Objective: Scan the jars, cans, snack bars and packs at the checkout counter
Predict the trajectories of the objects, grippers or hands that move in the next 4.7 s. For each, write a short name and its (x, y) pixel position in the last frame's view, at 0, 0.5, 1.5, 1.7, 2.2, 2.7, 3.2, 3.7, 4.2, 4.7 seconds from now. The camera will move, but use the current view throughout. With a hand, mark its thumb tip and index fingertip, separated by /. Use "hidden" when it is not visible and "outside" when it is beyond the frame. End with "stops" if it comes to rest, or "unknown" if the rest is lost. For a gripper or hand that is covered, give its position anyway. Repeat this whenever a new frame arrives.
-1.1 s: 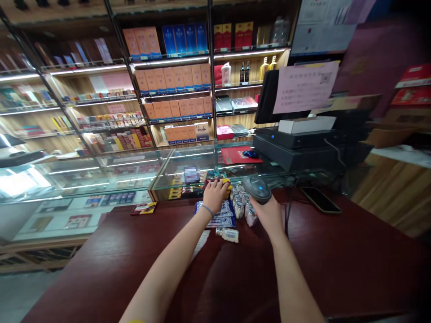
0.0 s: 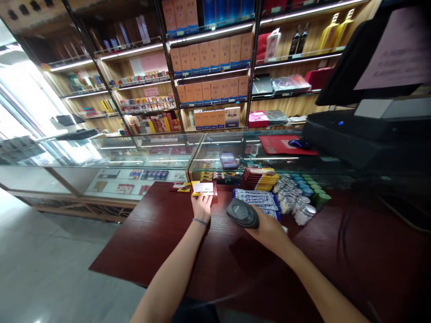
black handheld barcode scanner: (242, 214) (245, 208) (253, 204) (253, 204) (255, 201) (296, 188) (332, 184) (332, 184) (290, 189) (241, 216)
red and yellow snack pack: (204, 188) (206, 187) (182, 186) stops
red and yellow snack pack: (261, 170) (261, 170) (261, 170) (261, 170) (261, 170) (261, 170) (261, 170) (265, 172) (211, 186) (202, 189)
left hand: (202, 192)/(199, 191) (204, 191)/(199, 191) (184, 192)/(187, 188) (184, 191)/(189, 188) (185, 189)/(189, 187) (200, 181)/(201, 175) (263, 181)/(270, 171) (268, 180)/(275, 177) (213, 189)/(208, 187) (201, 191)/(197, 190)
right hand: (247, 225)/(245, 208) (248, 221)/(248, 206) (252, 214)/(253, 201) (252, 213)/(254, 201) (253, 211)/(256, 199) (285, 195)/(288, 188) (318, 193)/(320, 197) (318, 193)/(319, 197) (282, 199)/(282, 193) (246, 227)/(243, 208)

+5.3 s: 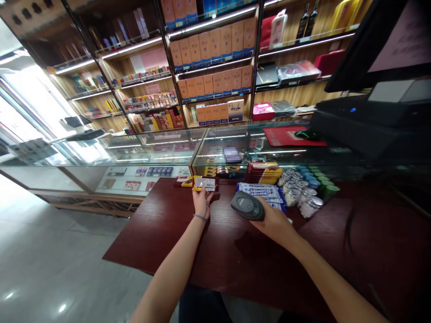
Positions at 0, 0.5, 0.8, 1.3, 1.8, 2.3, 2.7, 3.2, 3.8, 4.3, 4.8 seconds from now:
black handheld barcode scanner: (247, 205) (253, 199) (254, 199) (257, 198) (268, 190) (312, 186) (351, 190) (335, 171) (268, 196) (242, 208) (244, 214)
red and yellow snack pack: (205, 184) (191, 178) (185, 179) stops
red and yellow snack pack: (263, 165) (263, 165) (263, 165) (263, 165) (263, 165) (263, 165) (263, 165) (269, 167) (211, 183) (204, 183) (206, 183)
left hand: (205, 186)/(201, 185) (195, 180)/(197, 176) (183, 184)/(187, 181) (187, 185)/(191, 181) (190, 184)/(192, 177) (238, 175)/(242, 166) (271, 175)/(278, 166) (269, 173)/(273, 168) (210, 185)/(206, 182) (203, 186)/(200, 185) (204, 187)/(201, 185)
right hand: (251, 216)/(250, 203) (255, 211)/(254, 197) (255, 210)/(255, 197) (257, 207)/(257, 195) (266, 201)/(266, 188) (307, 198)/(306, 186) (350, 204)/(347, 194) (333, 183)/(340, 173) (270, 204)/(263, 188) (245, 220)/(239, 208) (250, 223)/(245, 209)

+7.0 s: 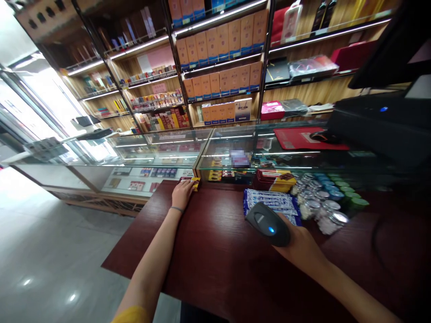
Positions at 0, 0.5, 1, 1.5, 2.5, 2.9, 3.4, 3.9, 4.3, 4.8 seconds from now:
black handheld barcode scanner: (268, 223) (298, 199) (354, 180) (350, 183) (261, 224) (264, 220) (269, 218) (269, 218) (270, 220) (281, 208)
red and yellow snack pack: (275, 172) (275, 172) (283, 174) (271, 171) (212, 187) (214, 185) (192, 181) stops
left hand: (195, 188)/(197, 183) (218, 184)/(222, 177) (285, 185)/(293, 176) (264, 179)/(268, 173) (213, 190)/(209, 188) (213, 188)/(211, 189) (190, 184)/(194, 179) (195, 188)/(195, 183) (195, 187)/(194, 182) (200, 189)/(199, 180)
right hand: (272, 235)/(265, 216) (297, 213)/(296, 197) (347, 196)/(347, 187) (341, 197)/(342, 185) (266, 237)/(262, 218) (268, 232)/(266, 216) (273, 230)/(271, 215) (273, 230)/(271, 217) (273, 230)/(271, 216) (283, 221)/(281, 202)

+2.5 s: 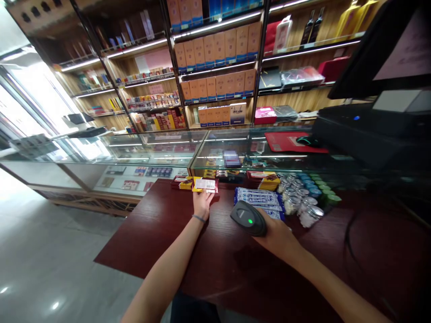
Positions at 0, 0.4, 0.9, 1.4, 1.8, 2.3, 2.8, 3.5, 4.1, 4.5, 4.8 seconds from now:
black handheld barcode scanner: (249, 218) (252, 214) (255, 212) (255, 212) (257, 214) (266, 203) (312, 181) (319, 180) (275, 199) (252, 217) (254, 214)
red and yellow snack pack: (205, 186) (207, 184) (186, 179) stops
red and yellow snack pack: (263, 175) (263, 175) (263, 175) (263, 175) (263, 175) (263, 175) (263, 175) (265, 177) (208, 184) stops
left hand: (206, 187)/(202, 186) (206, 186)/(204, 187) (184, 182)/(188, 178) (189, 186)/(189, 181) (189, 185)/(188, 181) (194, 187)/(193, 178) (259, 186)/(260, 174) (263, 184)/(270, 180) (209, 186)/(204, 185) stops
right hand: (252, 229)/(249, 213) (255, 225)/(253, 211) (259, 222)/(258, 209) (259, 223)/(257, 211) (258, 223)/(257, 210) (268, 214)/(266, 198) (306, 194)/(308, 184) (316, 192)/(315, 183) (274, 213)/(275, 195) (256, 229)/(251, 209) (256, 226)/(255, 211)

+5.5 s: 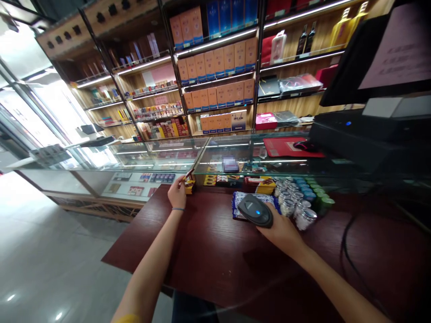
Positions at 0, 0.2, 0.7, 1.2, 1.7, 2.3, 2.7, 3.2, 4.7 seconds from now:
black handheld barcode scanner: (255, 210) (254, 210) (258, 211) (262, 207) (308, 186) (325, 183) (319, 184) (280, 197) (257, 210)
red and yellow snack pack: (260, 180) (260, 180) (260, 180) (260, 180) (260, 180) (264, 180) (247, 179) (207, 188) (188, 175)
left hand: (184, 181)/(185, 177) (185, 187)/(189, 184) (186, 190)/(190, 185) (190, 189)/(190, 183) (234, 184)/(234, 175) (263, 189)/(269, 184) (244, 184)/(244, 180) (208, 190)/(204, 190) (187, 180)/(186, 177)
right hand: (258, 222)/(256, 208) (257, 223)/(256, 210) (259, 221)/(259, 210) (262, 219)/(262, 204) (296, 197)/(298, 190) (312, 194)/(315, 192) (309, 194)/(311, 186) (274, 208)/(278, 197) (259, 222)/(258, 206)

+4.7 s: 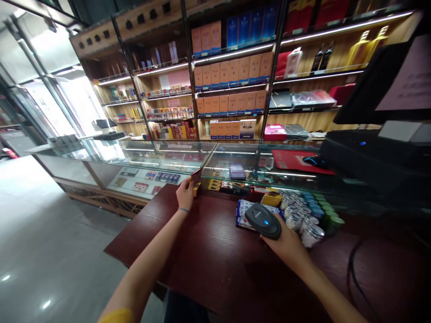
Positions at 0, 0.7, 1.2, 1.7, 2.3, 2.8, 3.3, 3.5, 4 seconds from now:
black handheld barcode scanner: (263, 221) (264, 222) (264, 221) (310, 203) (334, 199) (326, 201) (279, 216) (262, 222) (258, 225)
red and yellow snack pack: (267, 192) (267, 192) (267, 192) (267, 192) (267, 192) (265, 191) (216, 193) stops
left hand: (194, 182)/(194, 179) (189, 189)/(193, 186) (191, 192)/(195, 185) (218, 182)/(220, 179) (271, 200)/(275, 192) (262, 196)/(266, 194) (218, 195)/(214, 193) stops
right hand: (263, 232)/(264, 217) (264, 231)/(266, 219) (264, 231)/(266, 219) (299, 212)/(301, 213) (320, 209)/(328, 219) (315, 211)/(319, 214) unknown

